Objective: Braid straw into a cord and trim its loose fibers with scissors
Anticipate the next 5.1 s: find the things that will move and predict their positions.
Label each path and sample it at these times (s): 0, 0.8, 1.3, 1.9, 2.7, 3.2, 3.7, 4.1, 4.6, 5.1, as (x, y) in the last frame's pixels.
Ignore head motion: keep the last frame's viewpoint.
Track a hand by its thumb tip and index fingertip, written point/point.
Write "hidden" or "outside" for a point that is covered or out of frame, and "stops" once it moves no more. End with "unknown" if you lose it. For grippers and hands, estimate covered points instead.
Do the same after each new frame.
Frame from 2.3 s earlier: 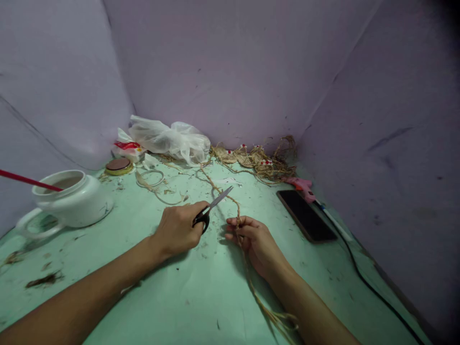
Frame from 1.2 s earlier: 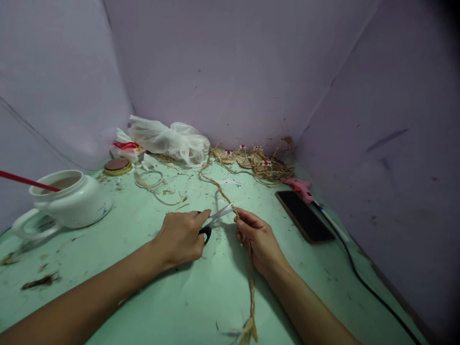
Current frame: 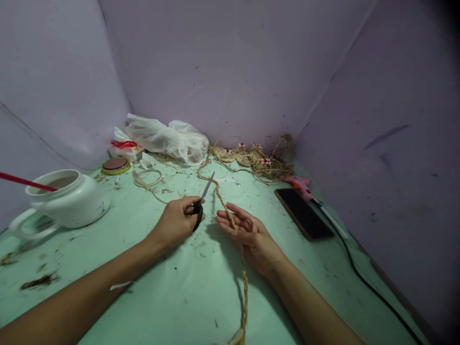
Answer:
black-handled scissors: (202, 199) (205, 195) (214, 222) (213, 218) (204, 206) (210, 216) (211, 219) (208, 210) (213, 216) (214, 219)
braided straw cord: (231, 218) (214, 225) (234, 210) (237, 211) (227, 222) (233, 216) (233, 213) (235, 219) (237, 214) (231, 217)
left hand: (206, 214)/(205, 204) (215, 207)/(208, 196) (205, 237)/(212, 216) (197, 230)/(212, 213) (195, 219)/(203, 209) (203, 229)/(210, 215) (198, 231)/(210, 214) (195, 223)/(208, 213) (202, 230)/(210, 212) (203, 234)/(214, 212)
right hand: (227, 233)/(228, 206) (217, 235)/(215, 233) (234, 218)/(235, 213) (234, 218)/(236, 212) (229, 227)/(227, 217) (232, 219)/(230, 214) (233, 218)/(232, 213) (237, 215)/(230, 216) (233, 218)/(232, 216) (229, 222)/(227, 219)

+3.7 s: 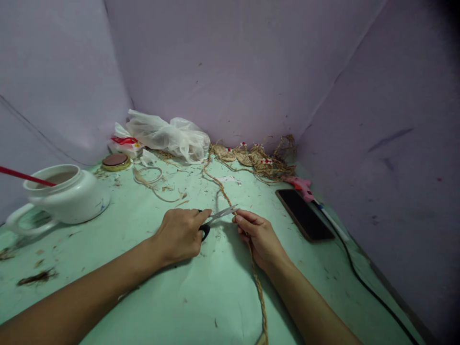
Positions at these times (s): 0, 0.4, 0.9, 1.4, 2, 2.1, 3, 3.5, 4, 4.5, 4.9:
black-handled scissors: (211, 218) (209, 209) (213, 215) (215, 218) (213, 217) (213, 215) (207, 206) (212, 213) (217, 220) stops
left hand: (198, 230)/(211, 213) (196, 222)/(208, 212) (202, 229)/(211, 211) (203, 233)/(214, 211) (195, 228)/(213, 213) (195, 227)/(213, 213) (199, 219)/(207, 208) (201, 227)/(211, 210) (207, 235)/(217, 211) (203, 233)/(217, 211) (198, 231)/(215, 213)
right hand: (234, 218)/(233, 212) (238, 215)/(231, 216) (234, 217)/(233, 216) (230, 222)/(228, 218) (230, 222)/(228, 218) (231, 222)/(229, 216) (237, 227)/(232, 214) (241, 212)/(232, 214) (232, 221)/(227, 218) (233, 221)/(228, 225) (233, 220)/(228, 225)

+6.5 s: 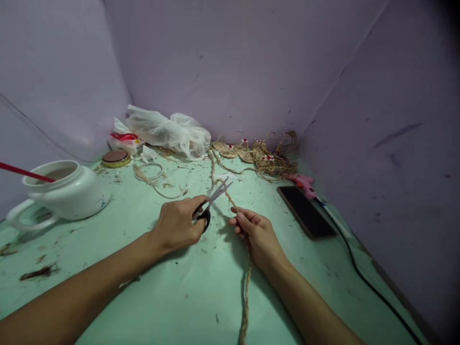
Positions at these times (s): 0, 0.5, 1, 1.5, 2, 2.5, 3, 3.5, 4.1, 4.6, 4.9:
black-handled scissors: (210, 201) (216, 214) (216, 214) (204, 196) (211, 205) (215, 215) (215, 216) (211, 205) (215, 213) (209, 203) (214, 208)
left hand: (201, 215)/(209, 201) (205, 228)/(217, 207) (201, 228)/(216, 206) (198, 210)/(206, 199) (203, 219)/(212, 205) (204, 228)/(214, 207) (203, 228)/(215, 207) (202, 219)/(212, 203) (203, 225)/(216, 205) (202, 215)/(208, 200) (203, 221)/(212, 202)
right hand: (235, 212)/(231, 209) (234, 214)/(230, 215) (230, 219)/(227, 225) (234, 221)/(228, 211) (238, 211)/(233, 208) (243, 208)/(240, 204) (237, 211)/(232, 209) (239, 209)/(236, 205) (238, 212)/(235, 209) (239, 216)/(235, 206) (242, 217)/(241, 205)

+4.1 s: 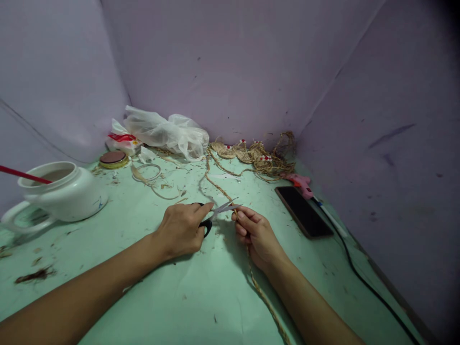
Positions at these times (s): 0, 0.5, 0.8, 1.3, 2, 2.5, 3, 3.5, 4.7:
black-handled scissors: (213, 214) (208, 204) (212, 208) (211, 211) (212, 214) (211, 211) (209, 210) (213, 213) (207, 201)
braided straw cord: (235, 213) (238, 211) (240, 211) (243, 210) (235, 215) (237, 212) (244, 208) (237, 210) (239, 214)
left hand: (201, 226)/(214, 206) (200, 216)/(207, 201) (201, 222)/(210, 203) (198, 222)/(209, 203) (201, 227)/(214, 208) (202, 224)/(212, 205) (200, 223)/(208, 203) (199, 225)/(212, 205) (199, 216)/(207, 199)
right hand: (236, 212)/(233, 209) (237, 217)/(233, 206) (239, 217)/(239, 205) (242, 214)/(241, 203) (234, 213)/(230, 209) (237, 212)/(234, 206) (245, 208)/(243, 201) (237, 211)/(234, 204) (240, 220)/(234, 207)

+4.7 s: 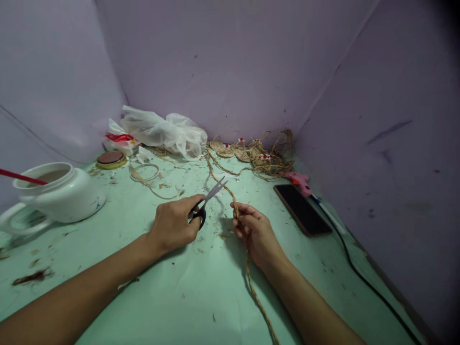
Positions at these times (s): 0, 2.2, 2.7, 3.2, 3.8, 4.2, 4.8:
black-handled scissors: (205, 200) (183, 189) (174, 182) (172, 183) (181, 185) (208, 225) (207, 228)
braided straw cord: (237, 213) (199, 226) (193, 235) (200, 236) (220, 221) (220, 226) (220, 225)
left hand: (197, 216)/(205, 198) (192, 198)/(191, 190) (183, 188)/(179, 179) (179, 188)/(177, 181) (184, 202)/(183, 189) (192, 237)/(206, 217) (190, 242)/(205, 223)
right hand: (238, 219)/(233, 206) (194, 249)/(192, 242) (191, 255)/(188, 246) (188, 257)/(189, 250) (212, 226)/(212, 223) (213, 229)/(213, 224) (213, 232)/(213, 226)

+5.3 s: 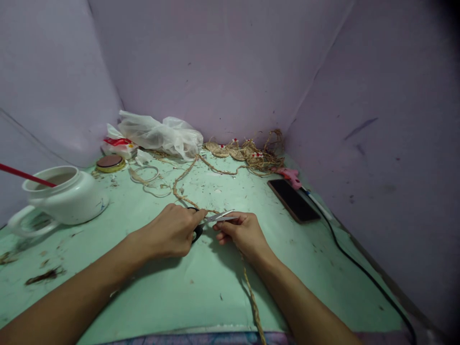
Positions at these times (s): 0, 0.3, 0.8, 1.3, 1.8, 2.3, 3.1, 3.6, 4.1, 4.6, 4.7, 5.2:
black-handled scissors: (206, 220) (205, 216) (168, 189) (176, 188) (175, 176) (175, 170) (192, 179) (195, 180) (187, 177) (189, 182) (193, 192) (203, 209)
braided straw cord: (221, 217) (221, 216) (216, 212) (201, 232) (198, 234) (195, 232) (201, 217) (205, 212) (203, 215) (211, 214) (215, 212) (220, 208)
left hand: (189, 232)/(204, 222) (189, 222)/(201, 218) (184, 191)/(177, 195) (187, 196)/(182, 191) (189, 189)/(181, 180) (191, 180)/(183, 171) (204, 192)/(197, 182) (209, 189)/(199, 182) (203, 187)/(193, 177) (199, 193)/(195, 187) (198, 208)/(197, 197) (192, 222)/(203, 203)
right hand: (216, 225)/(214, 221) (216, 221)/(218, 220) (214, 222)/(214, 218) (200, 241)/(201, 248) (199, 252)/(205, 262) (198, 255)/(195, 250) (199, 220)/(196, 216) (203, 217)/(204, 220) (202, 226)/(199, 214) (208, 221)/(205, 212) (211, 218)/(208, 210) (219, 210)/(217, 214)

